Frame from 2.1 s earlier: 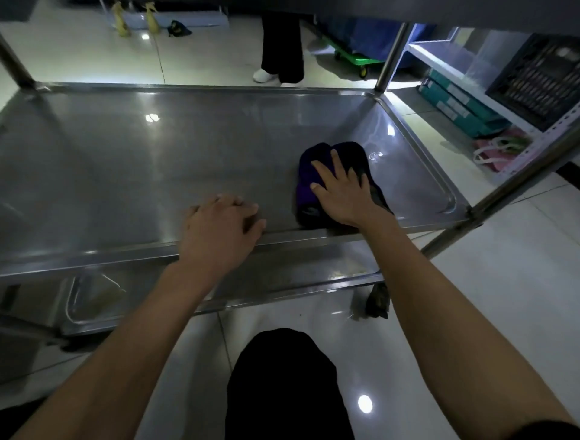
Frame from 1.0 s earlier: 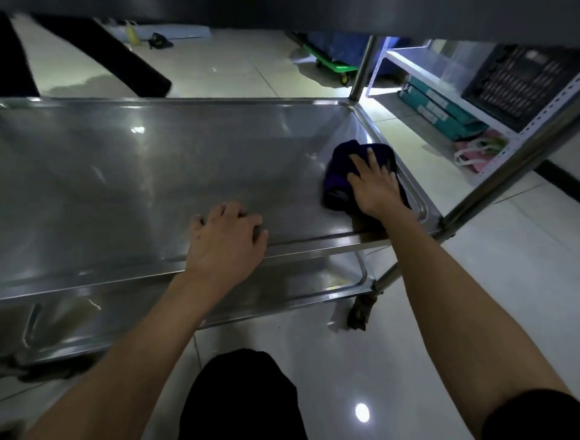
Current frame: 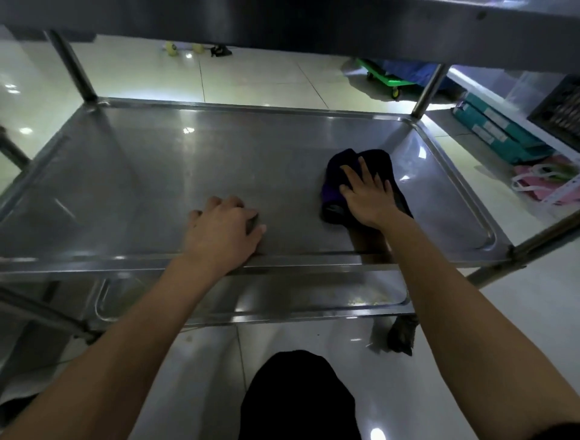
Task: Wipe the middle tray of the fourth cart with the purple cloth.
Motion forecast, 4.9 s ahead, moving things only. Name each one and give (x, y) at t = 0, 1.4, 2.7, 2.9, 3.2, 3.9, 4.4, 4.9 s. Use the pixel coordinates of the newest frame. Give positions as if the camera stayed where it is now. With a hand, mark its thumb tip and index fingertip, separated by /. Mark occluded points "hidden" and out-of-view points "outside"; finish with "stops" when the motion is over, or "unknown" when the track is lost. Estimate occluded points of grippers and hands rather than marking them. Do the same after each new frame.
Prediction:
purple cloth: (358, 185) (412, 176) (385, 236) (363, 236) (332, 231) (295, 212) (198, 269) (244, 260)
left hand: (263, 226)/(254, 219) (363, 272)/(336, 239) (311, 267)/(305, 229) (240, 266)/(233, 243) (231, 252)/(225, 234) (237, 236)/(244, 206) (166, 305)/(171, 295) (173, 312)/(177, 293)
right hand: (341, 186)/(343, 166) (402, 175)/(403, 161) (365, 236)/(375, 213) (336, 237)/(350, 213) (304, 236)/(321, 211) (275, 233)/(279, 202) (209, 304)/(192, 276) (234, 273)/(241, 249)

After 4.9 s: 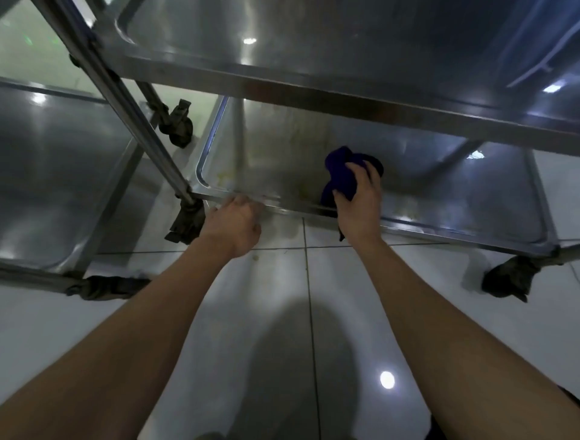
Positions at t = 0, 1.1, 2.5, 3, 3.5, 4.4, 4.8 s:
purple cloth: (350, 180) (336, 200) (313, 192) (404, 214) (402, 215) (290, 169) (238, 162)
left hand: (258, 225)/(261, 205) (233, 235)/(234, 209) (283, 230)/(279, 212) (315, 241)/(317, 226) (337, 258)/(333, 237) (259, 216)/(253, 200) (258, 216)/(253, 198)
right hand: (334, 193)/(347, 165) (323, 209)/(327, 187) (303, 205)/(299, 184) (393, 221)/(392, 199) (389, 221)/(390, 200) (275, 177)/(272, 159) (224, 174)/(218, 154)

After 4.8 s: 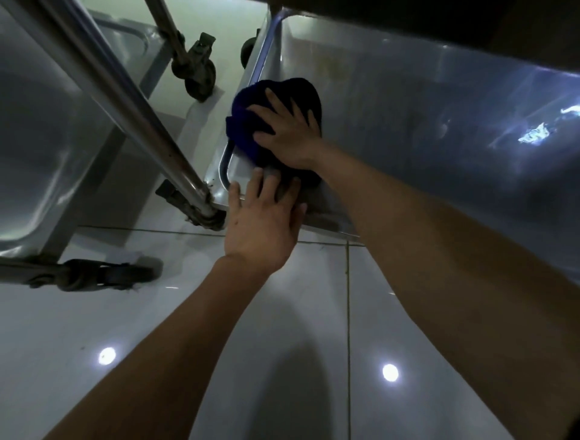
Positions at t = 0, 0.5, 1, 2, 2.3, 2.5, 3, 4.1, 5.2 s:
purple cloth: (274, 122) (454, 160) (516, 215) (526, 222) outside outside (534, 225) outside (462, 138)
left hand: (299, 202)/(292, 175) (430, 238)/(431, 219) (426, 256)/(445, 237) (478, 254)/(474, 237) (490, 274)/(481, 258) (485, 280)/(484, 260) (457, 251)/(448, 232) (509, 231)/(493, 226) (453, 232)/(435, 198)
right hand: (254, 138)/(247, 109) (432, 162)/(435, 134) (499, 220)/(495, 188) (515, 236)/(512, 205) outside outside (523, 238)/(512, 205) outside (449, 145)/(444, 119)

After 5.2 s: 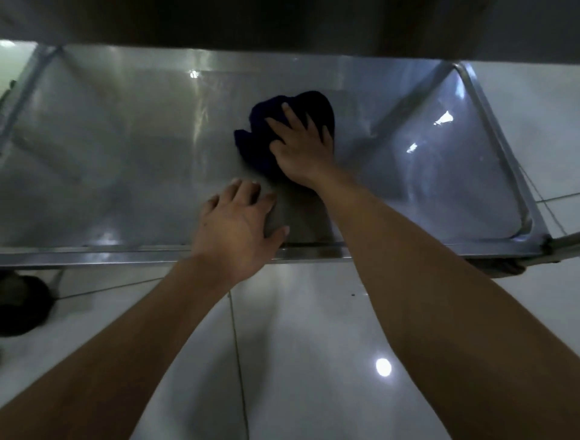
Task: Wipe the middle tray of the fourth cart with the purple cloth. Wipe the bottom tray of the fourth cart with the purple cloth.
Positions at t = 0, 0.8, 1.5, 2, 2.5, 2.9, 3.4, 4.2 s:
purple cloth: (286, 132) (462, 148) (435, 219) (297, 235) (381, 288) hidden hidden hidden
left hand: (285, 228)/(270, 197) (346, 256)/(337, 218) (344, 257)/(337, 214) (218, 258)/(229, 231) (315, 276)/(322, 246) unknown
right hand: (273, 141)/(266, 118) (455, 149)/(461, 130) (419, 226)/(428, 203) (271, 276)/(284, 235) (374, 337)/(384, 282) unknown

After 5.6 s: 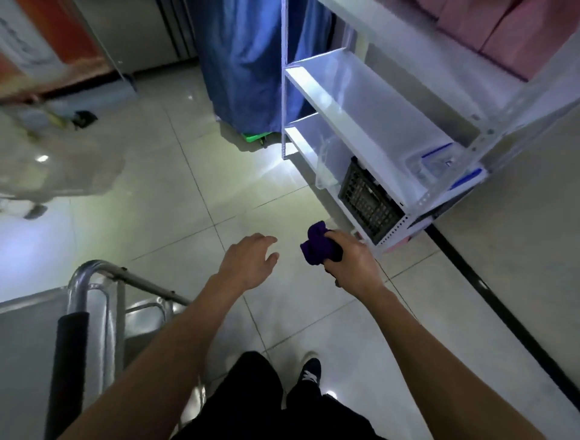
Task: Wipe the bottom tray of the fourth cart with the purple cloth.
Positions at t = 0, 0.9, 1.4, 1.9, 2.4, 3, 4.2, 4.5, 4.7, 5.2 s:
purple cloth: (321, 245) (147, 134) (73, 166) outside outside outside outside outside outside outside
left hand: (276, 250)/(274, 236) (123, 161)/(118, 160) (62, 189)/(52, 196) outside outside outside outside outside outside (40, 317)/(44, 329)
right hand: (327, 263)/(324, 236) (161, 140)/(143, 130) (90, 164)/(65, 164) outside outside outside outside outside outside outside

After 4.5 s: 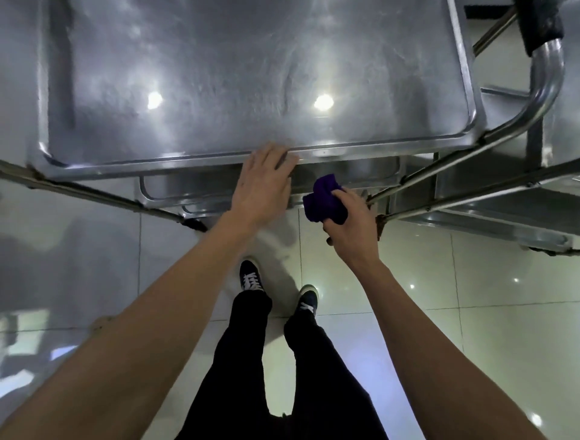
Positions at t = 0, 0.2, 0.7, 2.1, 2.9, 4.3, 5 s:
purple cloth: (324, 201) (310, 215) (283, 231) (243, 202) (213, 201) (280, 199) (236, 190)
left hand: (286, 179)/(294, 155) (258, 215)/(266, 200) (236, 240)/(240, 228) (212, 226)/(209, 214) (199, 227)/(193, 217) (253, 224)/(251, 217) (215, 220)/(214, 213)
right hand: (325, 223)/(333, 192) (313, 235)/(315, 205) (288, 242)/(283, 225) (238, 211)/(238, 198) (206, 208)/(203, 199) (275, 205)/(274, 195) (228, 196)/(226, 186)

